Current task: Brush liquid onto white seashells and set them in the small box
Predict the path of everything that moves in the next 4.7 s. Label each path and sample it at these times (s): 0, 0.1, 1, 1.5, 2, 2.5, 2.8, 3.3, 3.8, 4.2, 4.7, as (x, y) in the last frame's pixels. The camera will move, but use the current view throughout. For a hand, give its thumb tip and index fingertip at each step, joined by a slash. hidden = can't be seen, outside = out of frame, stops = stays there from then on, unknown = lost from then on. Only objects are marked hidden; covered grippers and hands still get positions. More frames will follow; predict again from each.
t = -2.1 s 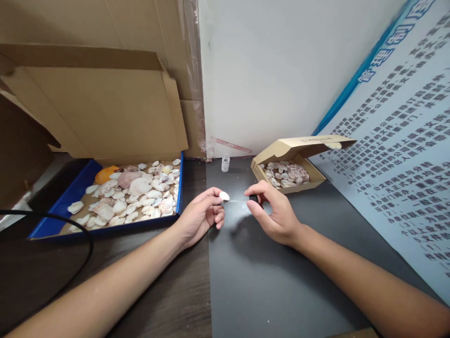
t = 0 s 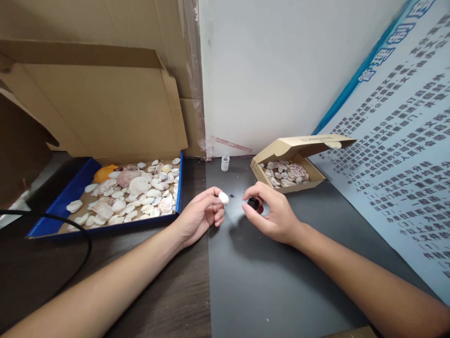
left hand: (226, 202)/(221, 200) (226, 202)/(221, 201) (223, 199)/(221, 200) (225, 204)/(222, 199) (227, 202)/(222, 199) (227, 204)/(223, 201) (228, 204)/(223, 202) (234, 206)/(227, 204) (233, 208)/(227, 205) (231, 209)/(226, 206) (230, 210)/(224, 206)
right hand: (245, 207)/(246, 205) (244, 208)/(245, 205) (240, 208)/(241, 208) (242, 206)/(242, 204) (242, 205)/(242, 203) (244, 202)/(243, 202) (245, 202)/(244, 203) (246, 205)/(245, 205) (247, 204)/(246, 204) (247, 203)/(250, 197) (248, 201)/(248, 195)

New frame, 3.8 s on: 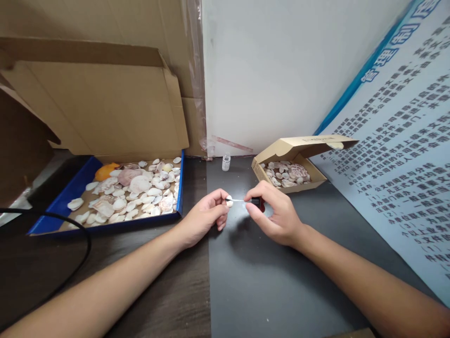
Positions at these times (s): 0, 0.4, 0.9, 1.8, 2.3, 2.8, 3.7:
black bottle cap with applicator brush: (253, 202) (252, 197) (252, 197) (252, 194) (249, 201) (250, 201) (244, 200)
right hand: (247, 204)/(246, 204) (248, 202)/(251, 196) (248, 200)/(249, 195) (250, 200)/(248, 194) (246, 206)/(245, 199) (246, 205)/(244, 199) (247, 205)/(236, 198)

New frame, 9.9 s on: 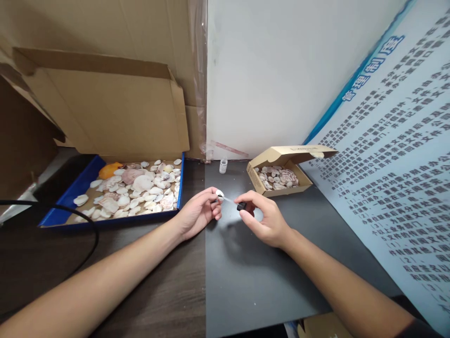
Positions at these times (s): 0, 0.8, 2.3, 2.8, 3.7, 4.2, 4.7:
black bottle cap with applicator brush: (240, 206) (245, 196) (246, 197) (245, 200) (241, 203) (243, 200) (241, 204)
left hand: (220, 196)/(219, 198) (223, 202)/(221, 201) (224, 205)/(220, 203) (223, 206)/(220, 203) (218, 206)/(220, 203) (219, 202)/(219, 200) (219, 201)/(221, 195)
right hand: (241, 210)/(236, 205) (245, 202)/(238, 196) (245, 201)/(239, 196) (245, 201)/(239, 198) (243, 206)/(240, 197) (241, 209)/(240, 201) (240, 212)/(238, 203)

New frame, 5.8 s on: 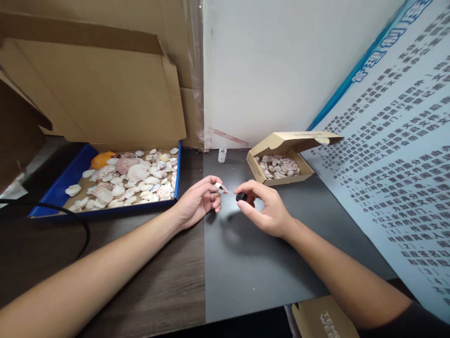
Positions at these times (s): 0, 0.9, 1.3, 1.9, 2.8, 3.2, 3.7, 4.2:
right hand: (240, 203)/(237, 195) (242, 199)/(236, 194) (243, 197)/(238, 192) (245, 193)/(238, 188) (243, 195)/(237, 191) (239, 198)/(233, 193) stops

